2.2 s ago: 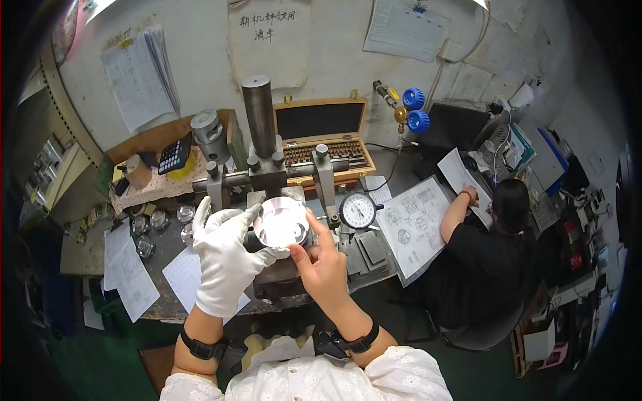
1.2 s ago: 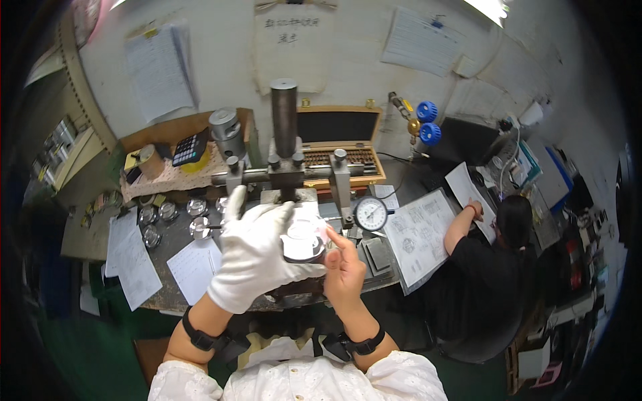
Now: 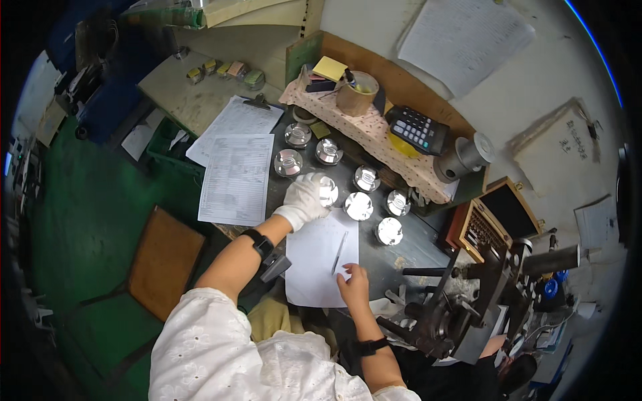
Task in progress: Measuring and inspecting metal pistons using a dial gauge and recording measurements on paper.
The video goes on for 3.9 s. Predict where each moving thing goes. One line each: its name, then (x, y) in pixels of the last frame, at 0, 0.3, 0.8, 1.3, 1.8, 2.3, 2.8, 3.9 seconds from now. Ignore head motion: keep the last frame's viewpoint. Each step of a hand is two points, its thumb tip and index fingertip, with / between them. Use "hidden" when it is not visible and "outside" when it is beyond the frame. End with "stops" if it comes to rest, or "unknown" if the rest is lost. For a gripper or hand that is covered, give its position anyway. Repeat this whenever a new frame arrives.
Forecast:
clear ballpoint pen: (339, 253) (341, 251) (354, 255) (346, 254) (344, 255) (341, 255) (346, 253) (345, 242)
left hand: (328, 208)/(320, 175) (330, 200)/(325, 170) (324, 206)/(316, 176) (301, 252)/(300, 229) (304, 248)/(301, 225) stops
right hand: (336, 278)/(342, 271) (337, 265)/(349, 256) (344, 256)/(348, 257) (342, 251)/(347, 251) (341, 252)/(347, 253) (340, 254)/(345, 256) (345, 254)/(350, 256) (337, 241)/(341, 251)

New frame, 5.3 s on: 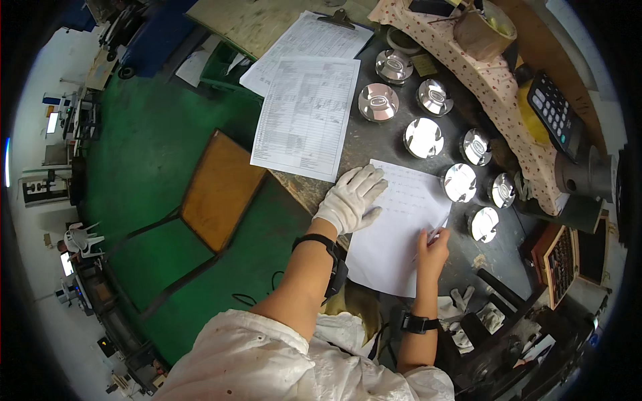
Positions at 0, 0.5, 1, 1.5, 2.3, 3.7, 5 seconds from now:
clear ballpoint pen: (437, 231) (418, 236) stops
left hand: (380, 212)/(386, 183) (376, 208)/(383, 181) (456, 202)/(470, 173) (478, 232)/(487, 220) (396, 248)/(393, 219) (389, 243)/(391, 215) (396, 246)/(404, 220)
right hand: (426, 232)/(436, 233) (422, 250)/(437, 245) (393, 295)/(399, 291) (396, 309)/(400, 305) (394, 304)/(399, 301) (389, 303)/(394, 299) (389, 299)/(396, 295)

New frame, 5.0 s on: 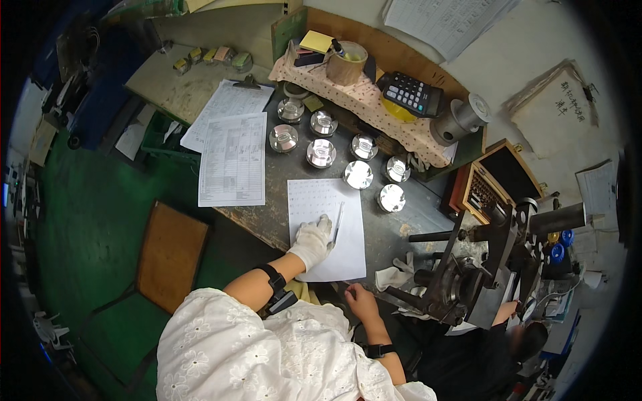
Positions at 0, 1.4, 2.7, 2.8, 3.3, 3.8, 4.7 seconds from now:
shiny metal piston: (358, 175) (383, 254) (502, 317) (512, 323) (498, 294) (500, 291) (502, 288)
left hand: (330, 244)/(328, 222) (380, 275)/(391, 228) (504, 328)/(521, 287) (515, 329)/(532, 277) (511, 295)/(515, 260) (499, 299)/(509, 272) (490, 304)/(503, 266)
right hand: (346, 293)/(350, 289) (349, 298)/(352, 294) (489, 335)/(493, 328) (492, 331)/(505, 319) (484, 311)/(516, 290) (497, 312)/(518, 298) (489, 304)/(508, 285)

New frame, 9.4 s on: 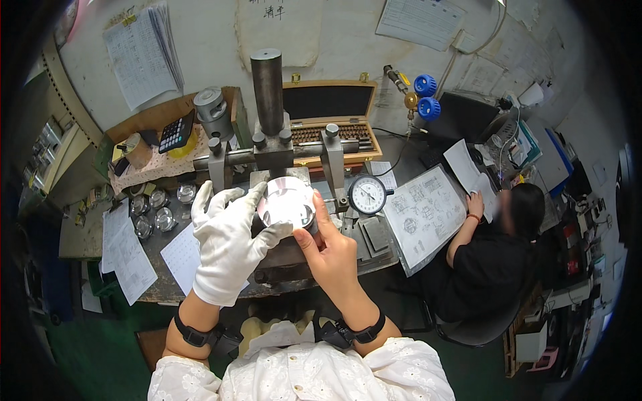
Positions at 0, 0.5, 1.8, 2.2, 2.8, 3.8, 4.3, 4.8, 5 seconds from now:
shiny metal piston: (287, 206) (287, 206) (281, 204) (282, 205) (296, 227) (194, 220) (205, 214) (193, 213) (193, 213)
left hand: (287, 228)/(257, 187) (288, 230)/(258, 188) (285, 228)/(256, 188) (287, 229)/(251, 189) (310, 254)/(273, 190) (202, 228)/(189, 212) (209, 224)/(200, 207) (185, 238)/(171, 220) (173, 270)/(158, 257)
right hand: (294, 232)/(319, 193) (294, 231)/(319, 194) (287, 234)/(313, 194) (287, 236)/(313, 195) (308, 248)/(324, 212) (233, 317)/(236, 321) (225, 300)/(228, 306) (212, 274)/(213, 262) (214, 275)/(214, 264)

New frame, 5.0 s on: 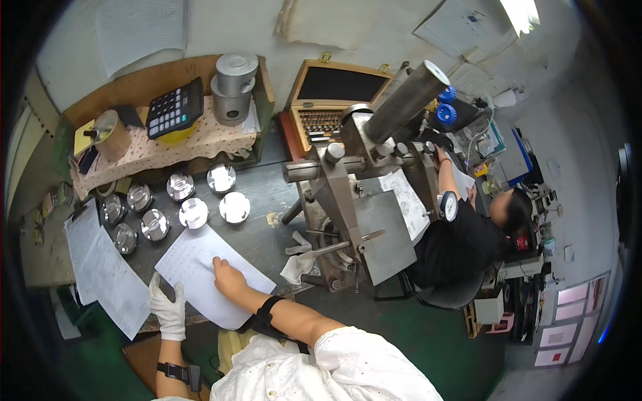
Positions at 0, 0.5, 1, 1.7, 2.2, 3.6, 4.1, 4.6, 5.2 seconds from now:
clear ballpoint pen: (208, 266) (228, 254) (228, 260) (218, 253) (218, 253) (219, 251) (223, 256) (218, 278) hidden
left hand: (178, 286)/(155, 273) (194, 293)/(175, 281) (193, 288)/(177, 274) (192, 291)/(178, 276) (190, 290)/(177, 275) (189, 291)/(177, 275) (188, 289)/(175, 274) (231, 226)/(223, 206) (244, 216)/(240, 188)
right hand: (219, 277)/(216, 265) (227, 261)/(236, 259) (229, 260)/(235, 258) (218, 248)/(229, 251) (217, 249)/(227, 253) (221, 248)/(230, 251) (233, 262)/(241, 252) (277, 306)/(281, 298) (312, 316)/(315, 312)

